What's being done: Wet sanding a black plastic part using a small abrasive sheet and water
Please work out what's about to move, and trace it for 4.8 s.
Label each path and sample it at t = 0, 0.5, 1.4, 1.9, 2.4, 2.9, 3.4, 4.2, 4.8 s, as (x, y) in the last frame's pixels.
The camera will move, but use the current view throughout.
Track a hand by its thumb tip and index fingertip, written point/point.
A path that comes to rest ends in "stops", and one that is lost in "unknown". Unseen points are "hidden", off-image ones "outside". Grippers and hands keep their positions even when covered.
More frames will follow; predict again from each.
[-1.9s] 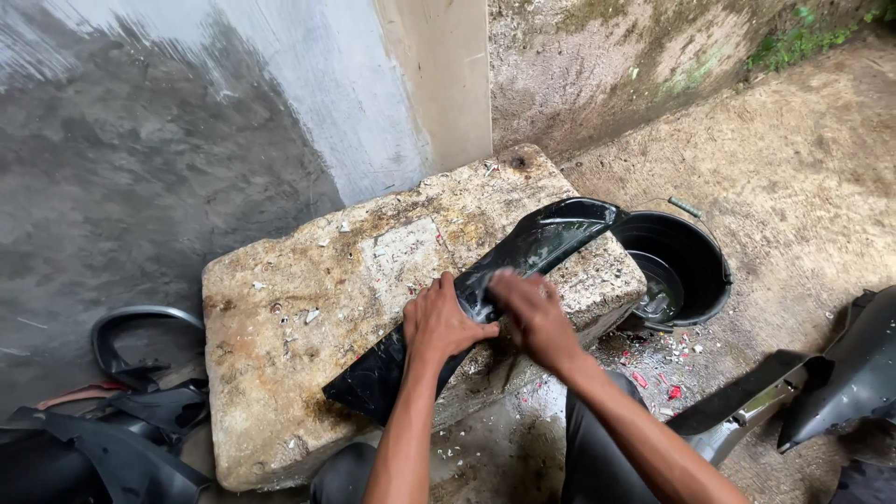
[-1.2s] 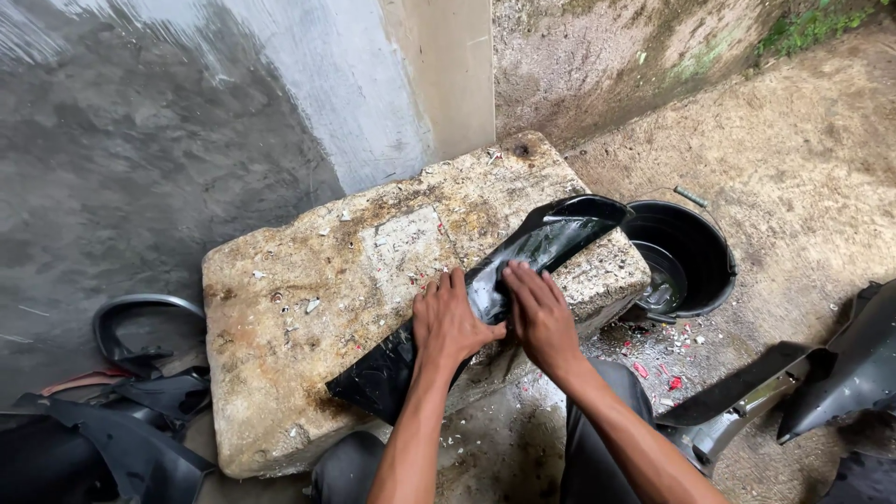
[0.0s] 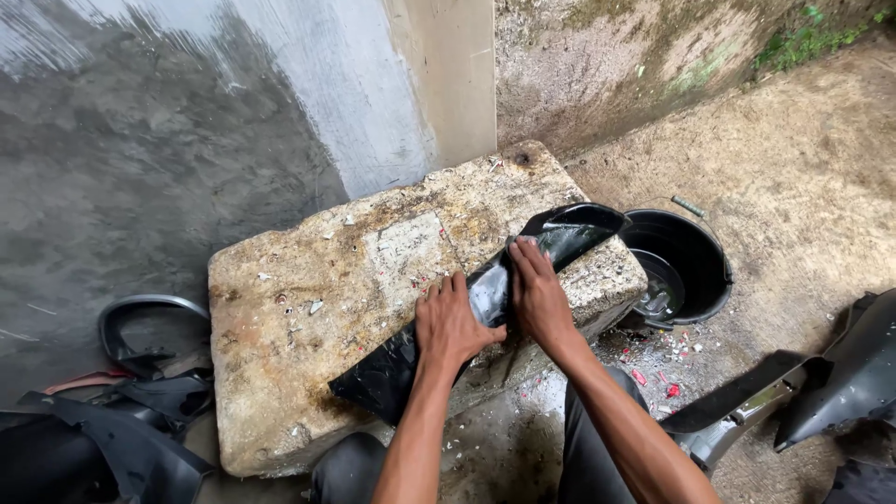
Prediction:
small dark sandpaper sheet: (525, 241) (514, 243) hidden hidden hidden hidden (509, 274) (506, 270) (500, 277)
right hand: (515, 269)/(509, 243) (518, 269)/(512, 246) (508, 287)/(503, 262) (506, 286)/(501, 262) (509, 278)/(503, 257) (508, 287)/(504, 264) (507, 299)/(503, 276) (505, 291)/(500, 270) (505, 300)/(497, 277)

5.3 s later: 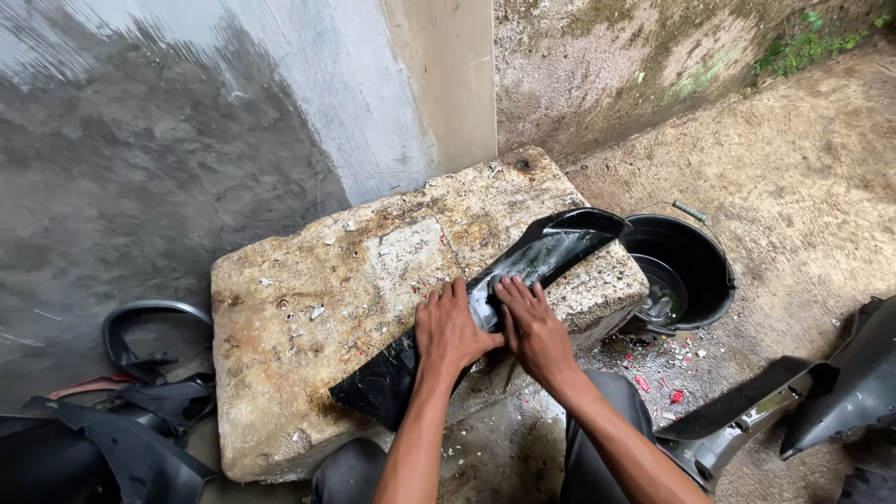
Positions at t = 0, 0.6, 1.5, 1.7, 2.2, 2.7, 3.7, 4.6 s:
small dark sandpaper sheet: (500, 284) (504, 281) (510, 277) (518, 253) (518, 252) (519, 255) (523, 246) (510, 267)
right hand: (503, 307)/(495, 285) (507, 287)/(504, 264) (508, 302)/(506, 281) (515, 275)/(515, 256) (512, 273)/(514, 254) (512, 276)/(516, 256) (518, 268)/(518, 248) (515, 288)/(504, 265)

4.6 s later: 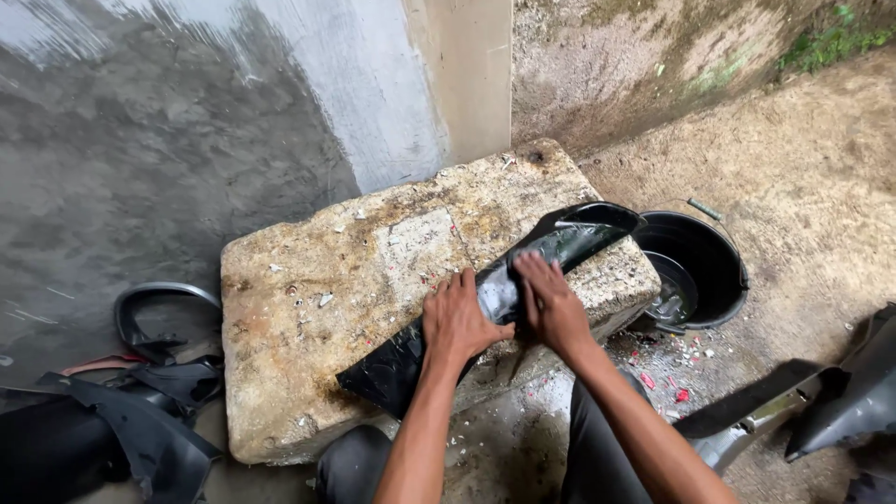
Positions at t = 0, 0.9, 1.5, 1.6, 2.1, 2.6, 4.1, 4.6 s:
long glossy black plastic panel: (490, 291) (486, 287) (488, 283) (486, 282) (556, 234) (587, 215) stops
small dark sandpaper sheet: (519, 260) (517, 275) (608, 254) (578, 274) (590, 266) stops
small grey wet rag: hidden hidden hidden hidden hidden (670, 291) hidden (648, 288)
left hand: (518, 328)/(470, 280) (515, 324)/(465, 280) (513, 321)/(464, 278) (512, 316)/(464, 281) (580, 265)/(528, 225) (603, 242)/(559, 208) (616, 236)/(565, 203) (611, 239)/(563, 203)
right hand: (524, 281)/(513, 258) (526, 301)/(513, 277) (620, 252)/(618, 253) (591, 262)/(593, 251) (689, 231)/(685, 232) (648, 302)/(663, 276) (630, 307)/(629, 310) (640, 302)/(651, 304)

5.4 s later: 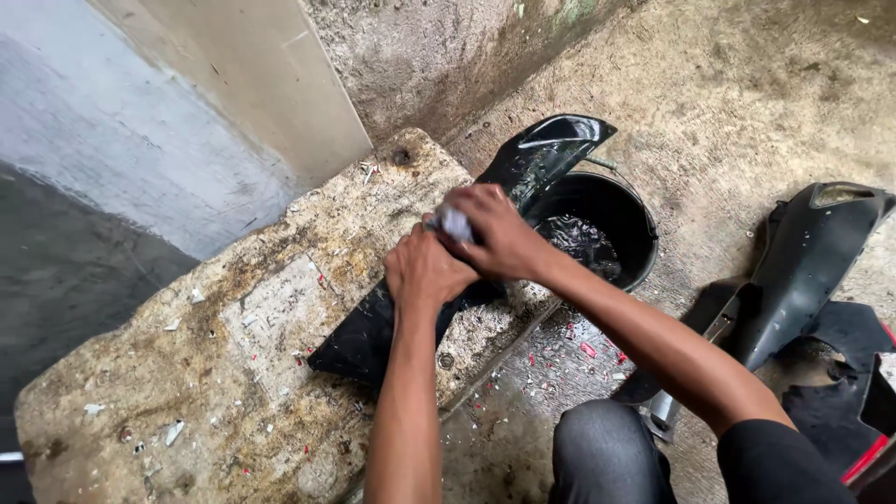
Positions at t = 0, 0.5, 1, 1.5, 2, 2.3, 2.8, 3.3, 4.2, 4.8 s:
long glossy black plastic panel: (456, 249) (465, 246) (469, 243) (470, 243) (468, 237) (464, 235) (466, 233) (466, 238) (382, 269) (445, 233)
small dark sandpaper sheet: (484, 293) (484, 293) (484, 293) (484, 293) (484, 293) (484, 293) (484, 293) (484, 293) (508, 256) hidden
small grey wet rag: (452, 224) (537, 148) (541, 149) (500, 196) (560, 162) (495, 191) (600, 220) (586, 272) hidden hidden
left hand: (492, 266)/(435, 230) (502, 270)/(438, 232) (500, 273)/(439, 230) (504, 274)/(440, 231) (502, 269)/(435, 228) (492, 265)/(434, 232) (496, 263)/(432, 225) (495, 267)/(434, 228) (420, 303)/(345, 265) (469, 268)/(410, 236)
right hand: (453, 226)/(450, 194) (547, 177)/(537, 145) (549, 170)/(533, 142) (513, 210)/(496, 188) (563, 180)/(564, 148) (504, 196)/(495, 181) (599, 218)/(610, 210) (589, 253)/(592, 247) (513, 252)/(516, 242) (581, 266)/(583, 265)

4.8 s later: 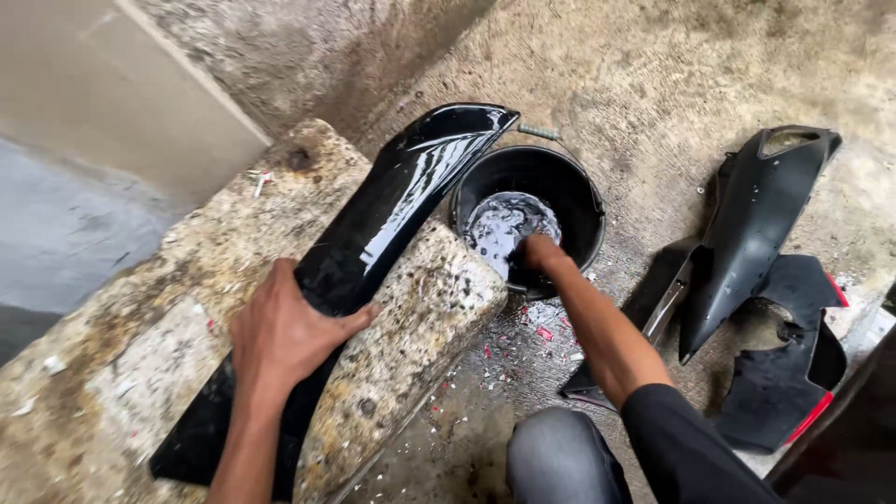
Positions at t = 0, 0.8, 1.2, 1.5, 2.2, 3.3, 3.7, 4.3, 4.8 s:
long glossy black plastic panel: (343, 273) (341, 283) (358, 290) (321, 325) (211, 494) outside (225, 503) outside (211, 501)
small dark sandpaper sheet: hidden hidden hidden hidden (504, 240) (261, 503) outside (233, 498) (231, 486)
left hand: (375, 314)/(304, 280) (377, 317)/(302, 298) (384, 331)/(312, 305) (359, 361)/(282, 324) outside/(178, 480) outside/(186, 487) outside/(179, 490) outside/(176, 489) outside/(179, 490)
right hand: (526, 255)/(528, 254) (526, 263)/(528, 266) (516, 252)/(525, 250) (512, 239)/(514, 232) (514, 222)/(520, 210) (299, 467)/(267, 457) outside/(249, 479) (285, 483)/(241, 462) (248, 489)/(245, 431)

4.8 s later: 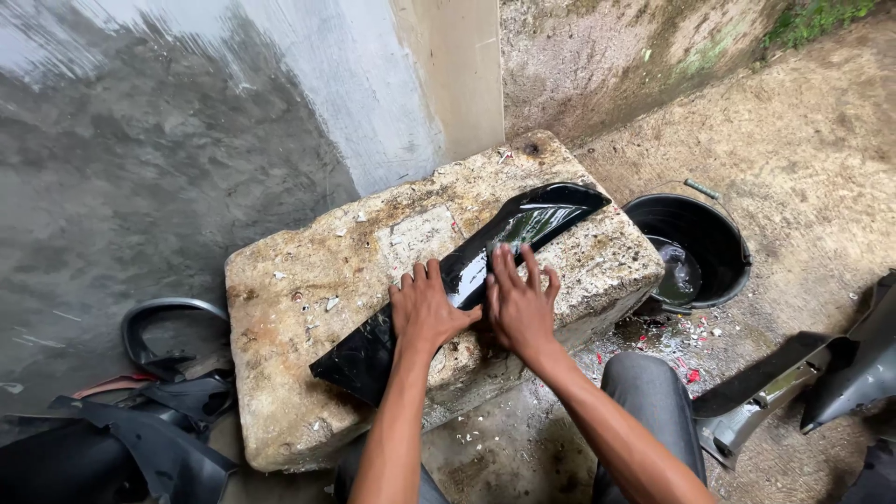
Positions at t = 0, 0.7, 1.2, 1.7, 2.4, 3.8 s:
long glossy black plastic panel: (461, 276) (451, 278) (432, 267) stops
small dark sandpaper sheet: (501, 251) (511, 245) (474, 243) (518, 275) hidden (520, 276)
left hand: (483, 307)/(435, 270) (471, 305)/(428, 263) (442, 294)/(411, 245) (453, 297)/(423, 241) (494, 241)/(534, 232) (533, 272)/(513, 258)
right hand: (490, 272)/(492, 245) (519, 243)/(511, 246) (491, 240)/(495, 230) (530, 264)/(530, 252) (564, 244)/(554, 235) (532, 274)/(530, 257)

